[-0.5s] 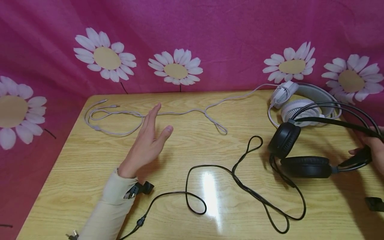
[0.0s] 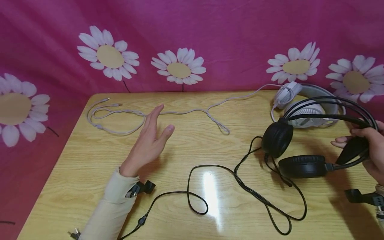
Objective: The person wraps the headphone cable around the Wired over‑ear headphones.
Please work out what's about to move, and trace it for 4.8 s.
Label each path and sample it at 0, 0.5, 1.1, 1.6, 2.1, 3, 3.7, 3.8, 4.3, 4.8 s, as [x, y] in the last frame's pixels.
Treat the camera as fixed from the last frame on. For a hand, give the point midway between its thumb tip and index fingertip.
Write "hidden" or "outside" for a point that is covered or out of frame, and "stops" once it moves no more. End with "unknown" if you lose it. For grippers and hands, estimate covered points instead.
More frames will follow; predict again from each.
black wired over-ear headphones: [304, 165] [295, 163] [287, 162] [271, 148] [259, 136] [245, 124] [244, 118] [245, 118] [252, 111] [250, 110]
right hand: [349, 126] [332, 121] [321, 119] [314, 110] [314, 109] [317, 99] [330, 98] [334, 100] [352, 100] [349, 102]

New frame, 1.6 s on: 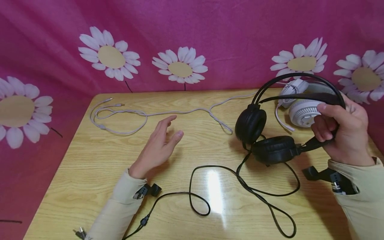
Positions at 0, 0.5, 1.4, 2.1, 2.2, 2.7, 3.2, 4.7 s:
black wired over-ear headphones: [274, 149] [262, 137] [247, 125] [246, 119] [247, 118] [255, 112] [252, 110] [249, 107]
left hand: [182, 124] [186, 128] [207, 139] [235, 134] [238, 135] [252, 128] [262, 125] [263, 133]
right hand: [320, 110] [320, 109] [323, 99] [338, 98] [341, 99] [361, 100] [358, 101] [335, 103]

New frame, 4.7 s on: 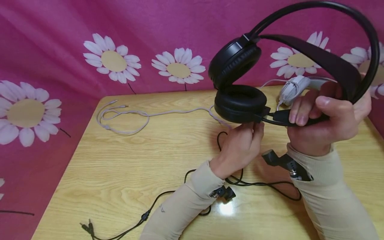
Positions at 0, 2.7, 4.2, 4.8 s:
black wired over-ear headphones: [241, 104] [253, 100] [235, 110] [235, 109]
left hand: [257, 130] [259, 135] [268, 132] [265, 134]
right hand: [322, 97] [319, 88] [316, 98] [307, 89]

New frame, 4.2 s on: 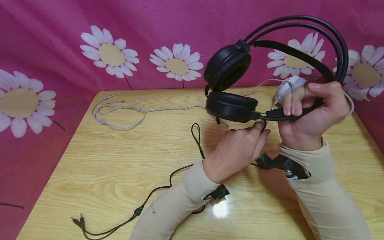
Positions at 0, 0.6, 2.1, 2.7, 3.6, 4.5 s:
black wired over-ear headphones: [232, 107] [232, 105] [235, 103] [245, 101] [251, 101] hidden
left hand: [263, 129] [261, 131] [247, 127] [239, 124] [218, 118] unknown
right hand: [311, 95] [303, 86] [288, 87] [299, 87] [310, 89] unknown

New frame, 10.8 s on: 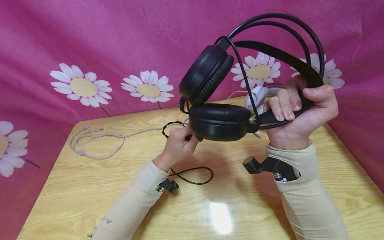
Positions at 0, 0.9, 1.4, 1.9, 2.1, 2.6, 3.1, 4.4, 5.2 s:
black wired over-ear headphones: [220, 121] [217, 114] [213, 114] [210, 115] [208, 116] [206, 119] [206, 119] [213, 114] [215, 115]
left hand: [200, 134] [217, 140] [226, 141] [230, 143] [229, 144] [225, 147] [225, 150] [217, 151] [208, 158]
right hand: [305, 97] [300, 99] [294, 101] [289, 102] [285, 104] [276, 103] [275, 96] [281, 93] [282, 92]

